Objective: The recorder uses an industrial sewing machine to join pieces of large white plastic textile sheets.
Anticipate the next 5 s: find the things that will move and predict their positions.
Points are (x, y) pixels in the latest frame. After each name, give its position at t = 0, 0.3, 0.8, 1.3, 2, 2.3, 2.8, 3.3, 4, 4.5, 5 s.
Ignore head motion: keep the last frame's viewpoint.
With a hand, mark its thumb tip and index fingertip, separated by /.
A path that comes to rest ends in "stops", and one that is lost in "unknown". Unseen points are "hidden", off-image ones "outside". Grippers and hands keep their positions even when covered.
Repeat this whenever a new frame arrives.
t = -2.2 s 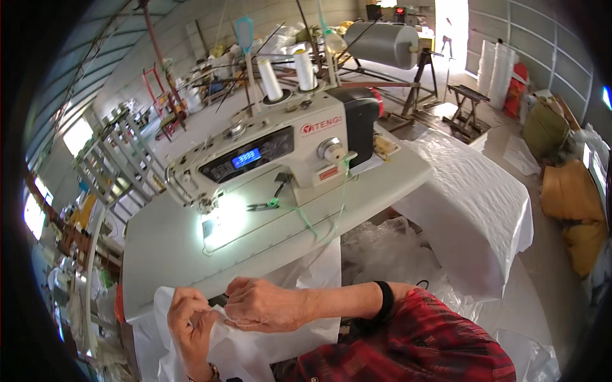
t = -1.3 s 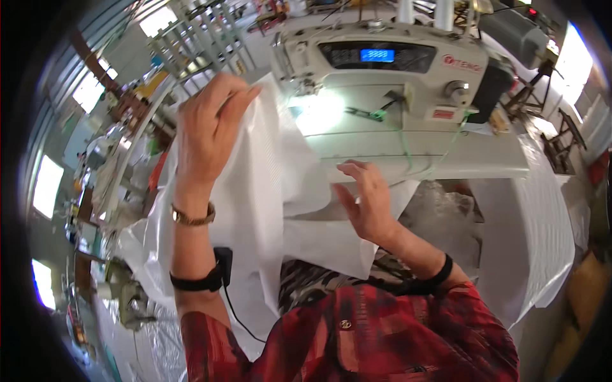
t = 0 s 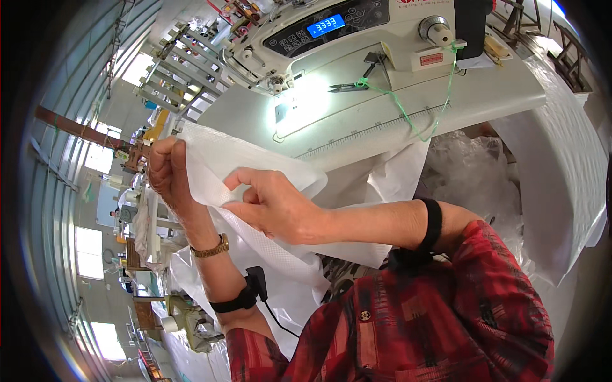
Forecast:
large white plastic textile sheet: (263, 244) (262, 242) (260, 242) (260, 239) (251, 234) (255, 232) (239, 247) (261, 238) (278, 218) (278, 230) (273, 218)
left hand: (180, 141)/(183, 151) (178, 144)/(182, 152) (187, 149)/(189, 159) (184, 149)/(187, 156) (188, 132)/(191, 142) (187, 155)/(186, 155) (194, 212)/(189, 212) (240, 153)/(243, 158) (285, 134)/(282, 142) (289, 123)/(288, 141) (287, 110)/(278, 123)
right hand: (235, 205)/(237, 193) (229, 188)/(238, 189) (237, 182)/(243, 189) (267, 191)/(274, 205) (275, 209)/(294, 215) (297, 173)/(295, 154) (282, 203)/(293, 199) (338, 231)/(331, 225) (297, 148)/(307, 164) (307, 150)/(301, 127) (297, 128)/(306, 124)

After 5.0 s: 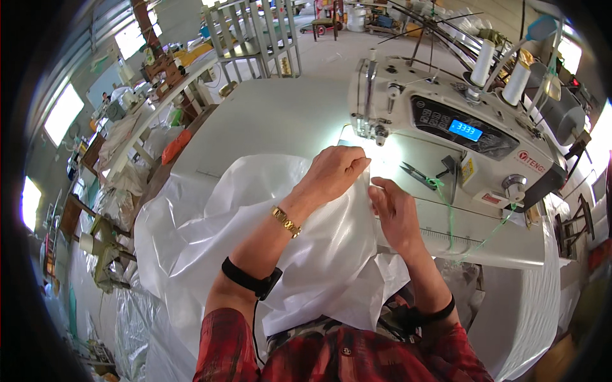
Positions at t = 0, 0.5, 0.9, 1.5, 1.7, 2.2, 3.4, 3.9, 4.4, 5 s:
large white plastic textile sheet: (287, 253) (288, 248) (294, 249) (246, 234) (245, 233) (243, 234) (251, 219) (246, 225) (256, 213) (247, 236)
left hand: (368, 162)/(349, 166) (367, 158)/(353, 166) (363, 155)/(354, 161) (363, 163)/(354, 163) (362, 168)/(353, 165) (355, 191)/(354, 174) (353, 175)/(353, 169) (347, 184)/(353, 173) (351, 171)/(352, 159) (281, 308)/(272, 295)
right hand: (370, 189)/(373, 186) (367, 172)/(369, 181) (370, 187)/(369, 184) (370, 178)/(366, 170) (371, 182)/(370, 173) (368, 176)/(369, 171) (376, 144)/(384, 141) (374, 143)/(385, 139) (367, 145)/(383, 135) (350, 269)/(348, 256)

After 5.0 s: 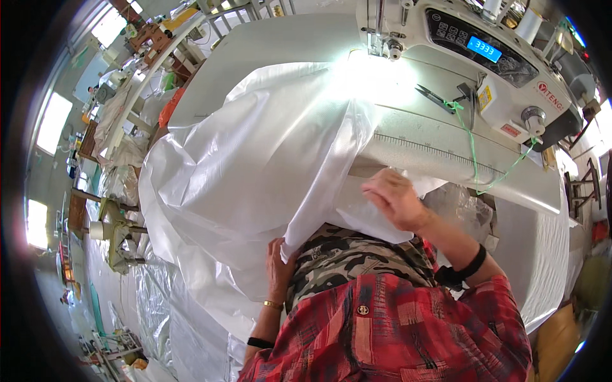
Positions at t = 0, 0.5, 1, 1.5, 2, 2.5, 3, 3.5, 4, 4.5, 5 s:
large white plastic textile sheet: (253, 177) (252, 179) (250, 186) (256, 175) (256, 163) (280, 181) (256, 178) (258, 183) (267, 181) (270, 183) (270, 195)
left hand: (295, 251)/(285, 238) (186, 268)/(186, 251) (233, 253)/(221, 232) (208, 197)/(210, 190) (174, 137)/(174, 138) (275, 203)/(275, 176) (299, 234)/(291, 232) (365, 298)/(356, 294) (292, 221)/(267, 187) (244, 177)/(236, 189) (228, 148)/(221, 159)
right hand: (368, 198)/(366, 184) (345, 225)/(348, 221) (274, 255)/(271, 256) (335, 186)/(327, 186) (315, 170)/(315, 157) (337, 233)/(335, 235) (350, 234)/(352, 201) (285, 239)/(278, 219) (338, 242)/(343, 226) (326, 257)/(340, 249) (394, 225)/(400, 223)

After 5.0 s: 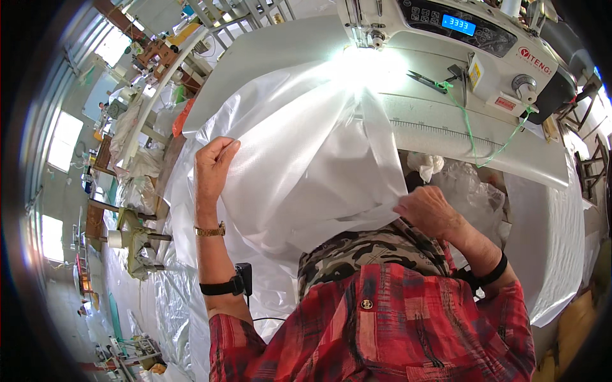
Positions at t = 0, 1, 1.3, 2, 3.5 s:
large white plastic textile sheet: (277, 181) (269, 168) (268, 176) stops
left hand: (237, 141)/(232, 152) (316, 196)/(306, 199) (330, 213)/(328, 213) (325, 193)/(322, 201) (339, 199)/(343, 198)
right hand: (398, 206)/(405, 205) (341, 236)/(354, 236) (336, 230)/(344, 224) (335, 249)/(332, 237) (344, 226)/(343, 218)

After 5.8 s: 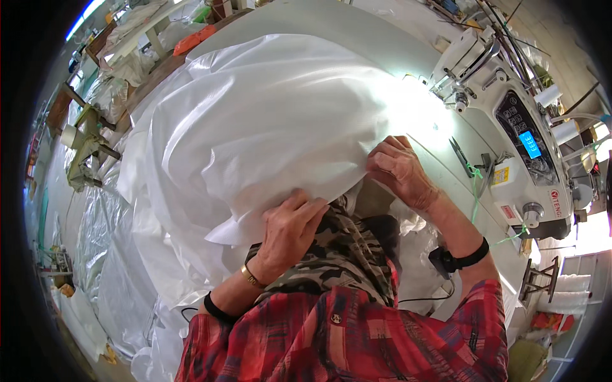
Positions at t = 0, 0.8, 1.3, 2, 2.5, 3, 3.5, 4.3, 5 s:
large white plastic textile sheet: (244, 148) (289, 134) (289, 107) (289, 103) (253, 93) (261, 88) (274, 110) (268, 140) (276, 134)
left hand: (324, 212)/(324, 201) (345, 233)/(354, 229) (372, 174)/(370, 174) (386, 168)/(397, 135) (308, 103)/(315, 97) (308, 112)/(314, 103) (310, 197)/(313, 143) (183, 137)/(185, 132) (206, 157)/(214, 154)
right hand: (370, 176)/(374, 170) (391, 138)/(402, 132) (393, 136)/(400, 124) (418, 130)/(423, 123) (399, 152)/(402, 145) (299, 144)/(301, 140) (299, 219)/(294, 202) (348, 252)/(336, 249) (320, 245)/(332, 234)

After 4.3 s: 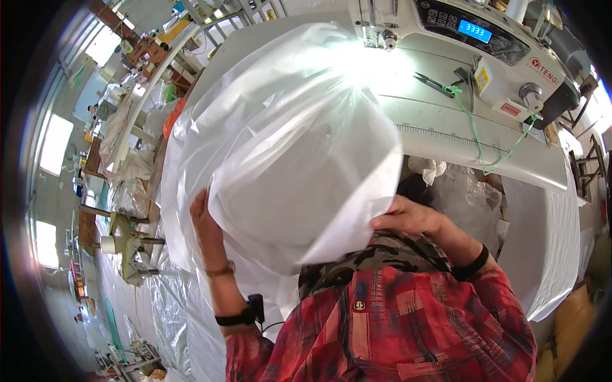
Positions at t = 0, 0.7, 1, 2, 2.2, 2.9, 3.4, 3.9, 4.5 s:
large white plastic textile sheet: (263, 162) (268, 155) (274, 159) (282, 164) (287, 163) (269, 190) (271, 190) (275, 192) (282, 196)
left hand: (200, 194)/(201, 190) (226, 200)/(232, 196) (229, 199)/(233, 192) (256, 183)/(260, 193) (290, 201)/(293, 210) (281, 259)/(274, 253) (288, 277)/(274, 267) (284, 231)/(286, 235) (321, 250)/(322, 235)
right hand: (374, 222)/(363, 224) (347, 227)/(354, 213) (412, 236)/(417, 230) (362, 214)/(357, 224) (377, 215)/(363, 214) (328, 264)/(317, 249) (367, 249)/(367, 247) (347, 253)/(343, 260) (356, 268)/(354, 273)

